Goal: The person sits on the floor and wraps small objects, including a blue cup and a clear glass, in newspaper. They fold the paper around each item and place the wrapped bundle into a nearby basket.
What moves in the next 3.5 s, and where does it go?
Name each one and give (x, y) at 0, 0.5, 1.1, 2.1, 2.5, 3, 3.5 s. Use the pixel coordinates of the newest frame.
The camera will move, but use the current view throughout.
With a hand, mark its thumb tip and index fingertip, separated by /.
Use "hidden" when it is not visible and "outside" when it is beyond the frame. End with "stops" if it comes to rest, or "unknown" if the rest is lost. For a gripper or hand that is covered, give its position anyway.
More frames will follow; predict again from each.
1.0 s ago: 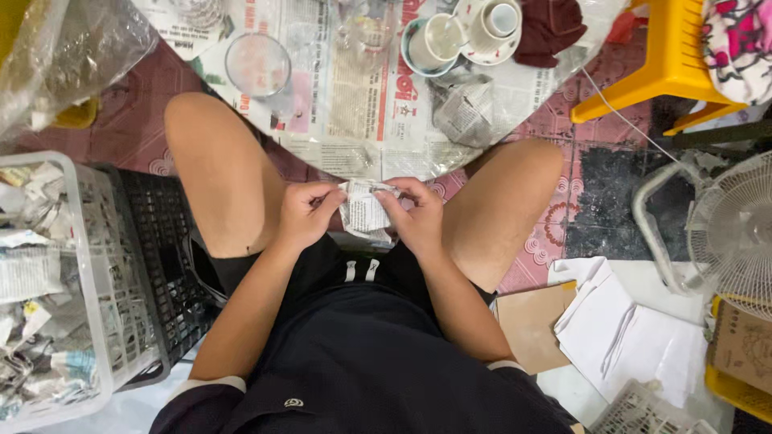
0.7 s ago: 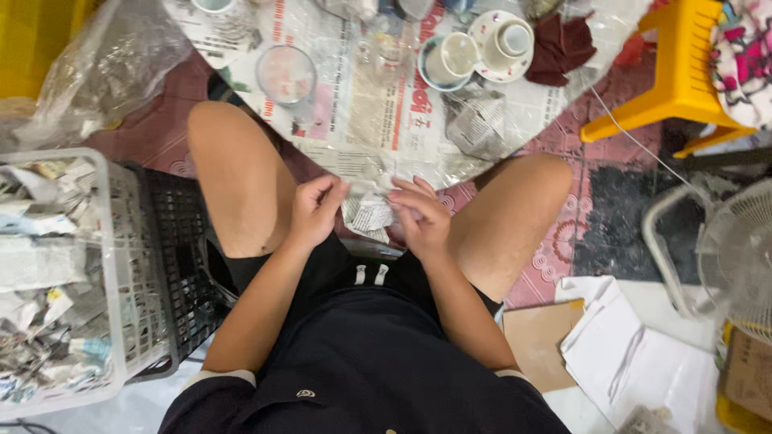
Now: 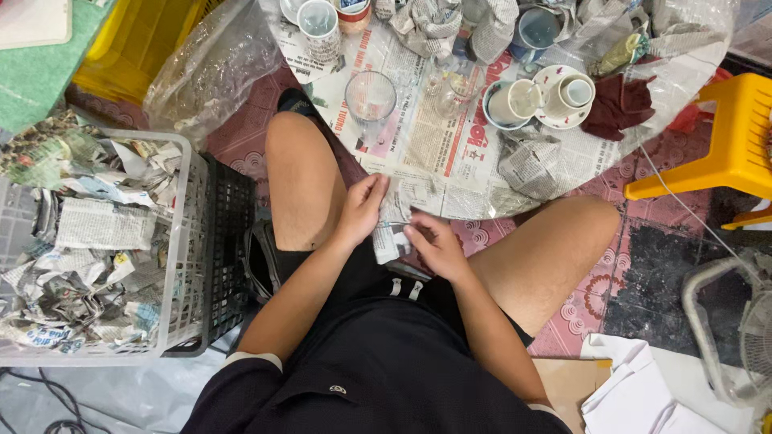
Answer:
crumpled piece of newspaper: (392, 224) (409, 218) (431, 210) (438, 206) (433, 191) (433, 196) (410, 189)
left hand: (384, 180)/(392, 191) (399, 189)/(389, 170) (427, 249)/(422, 194) (420, 221)/(419, 181) (394, 190)/(390, 155) (382, 189)/(397, 158) (383, 189)/(390, 171)
right hand: (406, 229)/(404, 218) (419, 222)/(419, 203) (445, 212)/(449, 195) (458, 215)/(452, 195) (488, 208)/(479, 190) (512, 201)/(495, 184) (441, 219)/(482, 180)

